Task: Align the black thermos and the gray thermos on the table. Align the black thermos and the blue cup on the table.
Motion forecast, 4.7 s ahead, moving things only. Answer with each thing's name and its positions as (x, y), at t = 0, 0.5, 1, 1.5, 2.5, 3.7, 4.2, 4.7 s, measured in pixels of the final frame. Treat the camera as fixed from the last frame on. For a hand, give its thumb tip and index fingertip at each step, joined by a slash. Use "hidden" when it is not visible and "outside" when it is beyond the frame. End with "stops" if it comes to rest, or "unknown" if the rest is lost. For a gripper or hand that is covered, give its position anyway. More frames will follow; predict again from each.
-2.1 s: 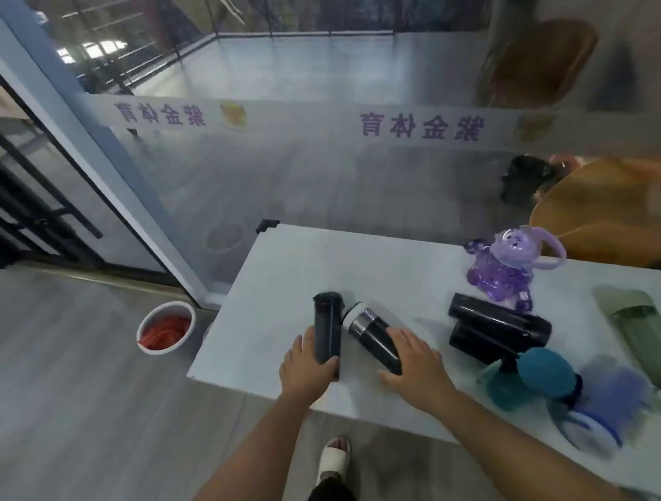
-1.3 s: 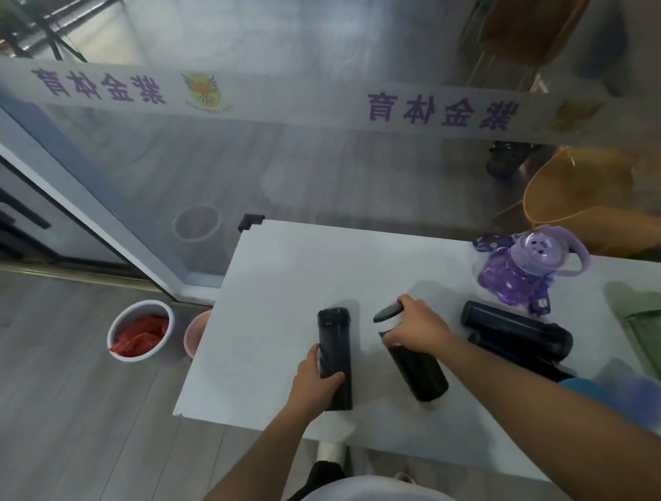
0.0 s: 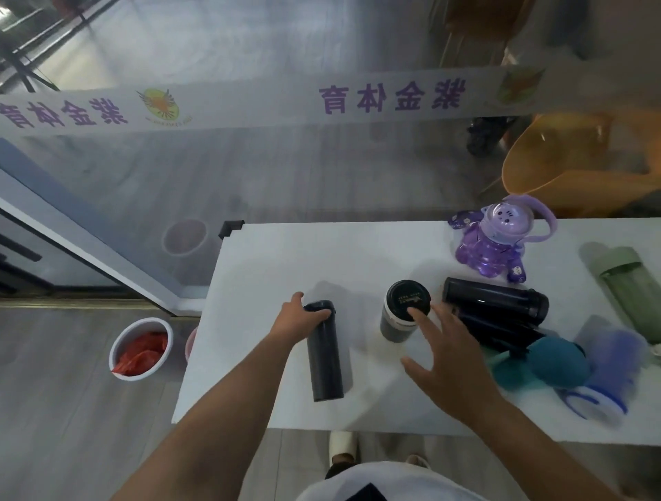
black thermos with strap: (496, 299) (496, 299) (496, 299) (496, 299) (519, 302) (468, 259) (432, 249) (450, 257)
left hand: (329, 311)/(301, 294) (335, 310)/(321, 302) (334, 361)/(324, 316) (330, 367)/(328, 313) (539, 322)/(540, 311) (470, 270)/(489, 229) (431, 262)/(442, 219) (517, 255)/(527, 211)
right hand: (400, 358)/(414, 308) (411, 362)/(427, 316) (399, 346)/(410, 304) (410, 356)/(415, 308) (650, 424)/outside (613, 359)/(630, 335) (587, 336)/(598, 318) (606, 377)/(619, 346)

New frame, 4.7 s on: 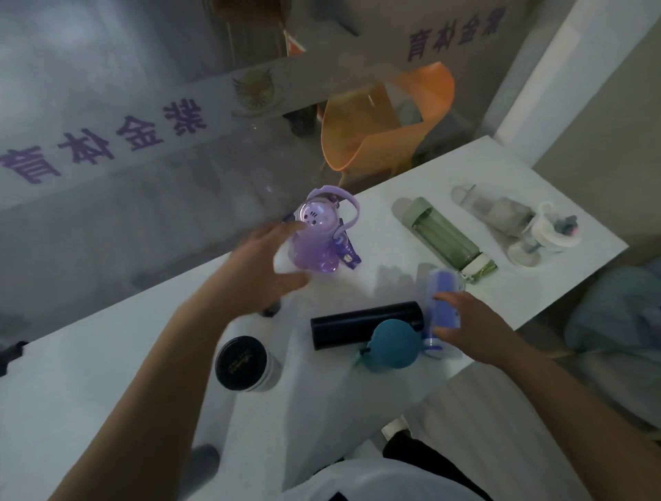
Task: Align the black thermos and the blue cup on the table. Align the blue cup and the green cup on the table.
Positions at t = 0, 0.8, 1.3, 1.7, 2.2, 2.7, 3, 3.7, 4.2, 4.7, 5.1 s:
tall slim black thermos: (367, 324) (359, 319) (338, 300) (335, 298) stops
teal bottle with strap: (390, 346) (390, 344) (351, 368) (347, 371) (342, 377) stops
translucent blue cup: (442, 310) (442, 310) (442, 310) (442, 310) (442, 310) (442, 310) (440, 306) (417, 309) stops
green water bottle: (449, 240) (449, 240) (449, 240) (449, 240) (449, 240) (449, 240) (449, 240) (449, 240) (449, 240) (446, 233) (445, 208)
left hand: (311, 276)/(305, 224) (418, 362)/(392, 313) (382, 383)/(353, 344) (378, 389)/(343, 345) (422, 331)/(383, 299) (483, 349)/(420, 325) (469, 345)/(425, 324) (445, 322)/(421, 277) (452, 312)/(423, 272) (508, 341)/(489, 302) (476, 323)/(448, 287)
right hand: (433, 333)/(434, 297) (412, 322)/(389, 300) (332, 307)/(312, 289) (339, 304)/(312, 265) (423, 276)/(410, 240) (522, 358)/(519, 322) (538, 372)/(535, 333) (503, 308)/(498, 283) (496, 288)/(496, 257) (472, 272)/(477, 245) (460, 208)/(445, 170)

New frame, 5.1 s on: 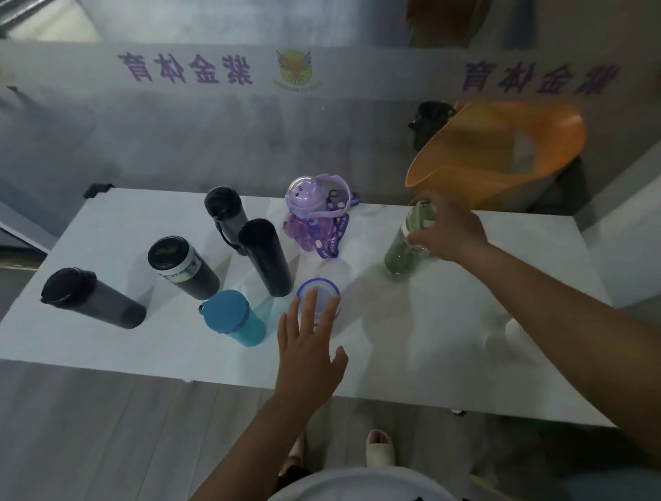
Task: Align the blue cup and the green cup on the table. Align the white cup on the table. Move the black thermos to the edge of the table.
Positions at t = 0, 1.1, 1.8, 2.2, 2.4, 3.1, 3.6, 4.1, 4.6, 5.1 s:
green water bottle: (410, 240) (383, 267) stops
white-lidded cup with ring handle: (514, 339) (514, 339) (534, 335) (506, 325) (475, 326) (462, 324) (457, 322) (457, 322) hidden hidden
clear glass bottle: (499, 282) (499, 282) (499, 282) (501, 288) (499, 288) (506, 262) (518, 275) hidden hidden hidden
left hand: (348, 344)/(335, 294) (395, 350)/(411, 310) (578, 374)/(539, 302) (541, 357)/(512, 291) (507, 352)/(479, 290) (493, 351)/(451, 292) (477, 344)/(448, 296) (169, 376)/(131, 329) (31, 364)/outside (28, 315)/(12, 287)
right hand: (404, 239)/(416, 200) (541, 279)/(569, 255) (560, 306)/(561, 304) (516, 300)/(523, 296) (505, 309)/(516, 296) (504, 278)/(493, 244) (475, 240)/(476, 209) (221, 324)/(221, 272) (57, 353)/(65, 307) (46, 298)/(44, 265)

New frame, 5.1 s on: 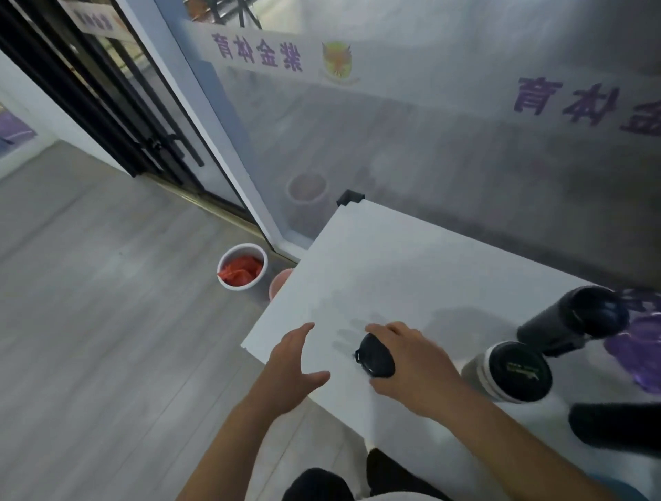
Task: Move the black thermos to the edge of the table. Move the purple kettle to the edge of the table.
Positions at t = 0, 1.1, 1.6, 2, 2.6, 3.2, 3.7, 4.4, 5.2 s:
dark gray tumbler with black flip lid: (377, 355) (352, 194) (348, 187) stops
purple kettle with lanyard: (638, 346) (638, 346) (638, 346) (638, 346) (638, 346) outside outside (458, 223) (393, 208)
left hand: (331, 371)/(312, 322) (298, 299)/(316, 271) (300, 296)/(319, 272) (331, 305)/(345, 277) (341, 321)/(356, 287) (387, 320)/(402, 287) (378, 315)/(390, 283) (334, 297)/(337, 264) (325, 299)/(336, 266)
right hand: (370, 376)/(365, 325) (329, 180)/(343, 158) (327, 178)/(353, 145) (427, 293)/(469, 271) (551, 309)/(600, 304) outside outside (441, 225)/(457, 188) (376, 210)/(393, 177)

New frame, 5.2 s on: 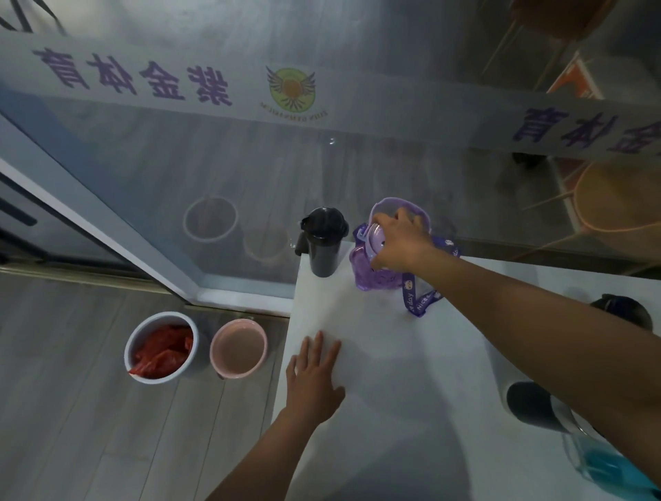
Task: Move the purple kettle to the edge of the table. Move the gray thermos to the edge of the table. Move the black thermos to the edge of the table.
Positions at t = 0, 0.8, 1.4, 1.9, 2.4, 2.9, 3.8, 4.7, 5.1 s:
gray thermos with silver band: (545, 408) (545, 408) (543, 400) (495, 299) (470, 267) (456, 267) (475, 264) stops
black thermos with strap: (620, 314) (620, 314) (620, 314) (620, 314) (620, 314) (620, 314) (620, 314) (623, 336) (602, 300)
left hand: (342, 385)/(337, 337) (362, 392)/(358, 348) (393, 401)/(390, 355) (392, 410)/(386, 363) (385, 425)/(383, 378) (382, 431)/(380, 380) (406, 378)/(400, 330) (643, 351)/(635, 299) (620, 299)/(614, 267)
right hand: (373, 264)/(376, 218) (487, 301)/(511, 260) (591, 437)/(570, 377) (535, 320)/(517, 277) (484, 273)/(477, 242) (461, 272)/(458, 239) (504, 331)/(531, 287) outside outside

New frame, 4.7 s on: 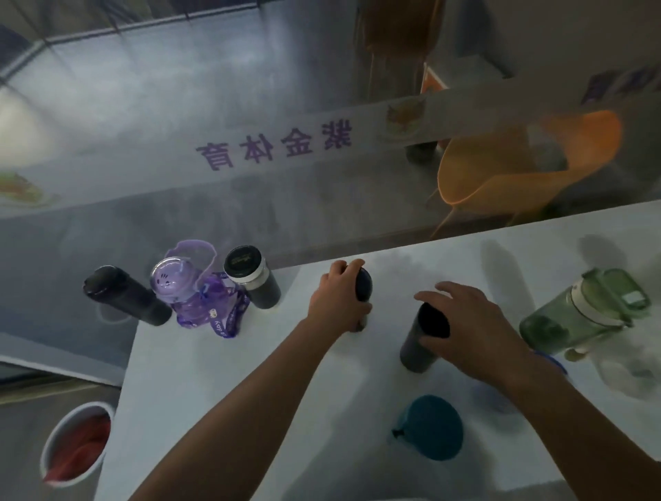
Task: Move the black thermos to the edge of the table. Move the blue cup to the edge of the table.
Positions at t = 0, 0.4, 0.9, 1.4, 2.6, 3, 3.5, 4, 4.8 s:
black thermos with strap: (358, 297) (330, 273) (310, 267) (305, 269) stops
tall slim black thermos: (424, 337) (429, 339) (428, 343) (422, 342) (349, 256) stops
teal bottle with strap: (430, 428) (430, 428) (430, 428) (430, 428) (430, 428) (430, 428) (428, 425) (425, 330) (398, 259)
left hand: (369, 306)/(361, 264) (331, 269)/(330, 244) (318, 262)/(317, 235) (312, 267)/(311, 231) (281, 423)/(261, 385) (288, 419)/(273, 379) (330, 412)/(321, 370) (341, 414)/(338, 369) (364, 399)/(345, 358)
right hand: (415, 336)/(415, 288) (421, 343)/(414, 297) (428, 340)/(428, 300) (425, 344)/(428, 298) (339, 247)/(338, 215) (337, 257)/(342, 210) (399, 459)/(409, 386) (424, 342)/(414, 296) (409, 257)/(392, 227)

